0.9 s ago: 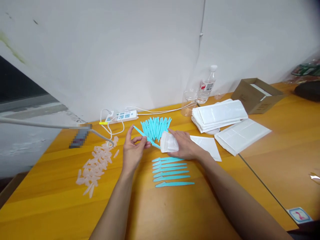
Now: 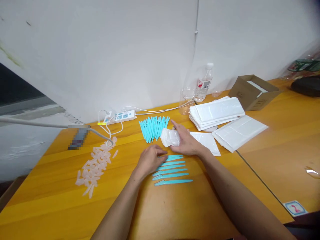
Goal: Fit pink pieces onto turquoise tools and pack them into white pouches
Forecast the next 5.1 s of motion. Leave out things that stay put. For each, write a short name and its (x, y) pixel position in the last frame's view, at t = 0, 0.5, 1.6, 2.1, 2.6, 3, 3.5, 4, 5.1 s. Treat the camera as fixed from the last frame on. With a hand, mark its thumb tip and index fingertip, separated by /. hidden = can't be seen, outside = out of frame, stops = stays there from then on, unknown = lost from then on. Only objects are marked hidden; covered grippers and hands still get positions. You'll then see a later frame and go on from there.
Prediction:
white pouch: (193, 140) (192, 142) (190, 143) (196, 143) (191, 144) (189, 145) (189, 145) (192, 144) (185, 145)
turquoise tool: (169, 157) (140, 143) hidden hidden hidden hidden hidden hidden hidden
turquoise tool: (169, 159) (169, 159) (169, 159) (168, 160) (146, 141) (151, 144) hidden hidden hidden
turquoise tool: (169, 163) (169, 163) (169, 163) (169, 163) (169, 163) (169, 163) (169, 163) (171, 163) (150, 147)
left hand: (166, 156)/(167, 155) (139, 143)/(125, 127) (158, 149)/(160, 146) (163, 159)/(165, 162) (148, 141)/(133, 131) (145, 140)/(138, 137) (161, 155)/(163, 157) (167, 163)/(171, 165) (145, 147)/(141, 140)
right hand: (171, 146)/(170, 121) (171, 148)/(170, 122) (167, 153)/(165, 127) (176, 152)/(169, 132) (172, 154)/(165, 132) (170, 155)/(163, 133) (168, 160)/(163, 135) (172, 152)/(167, 130) (168, 158)/(160, 135)

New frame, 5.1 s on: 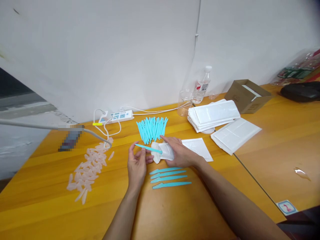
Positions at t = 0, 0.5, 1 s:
left hand: (145, 148)/(139, 141) (160, 165)/(160, 170) (159, 167)/(160, 170)

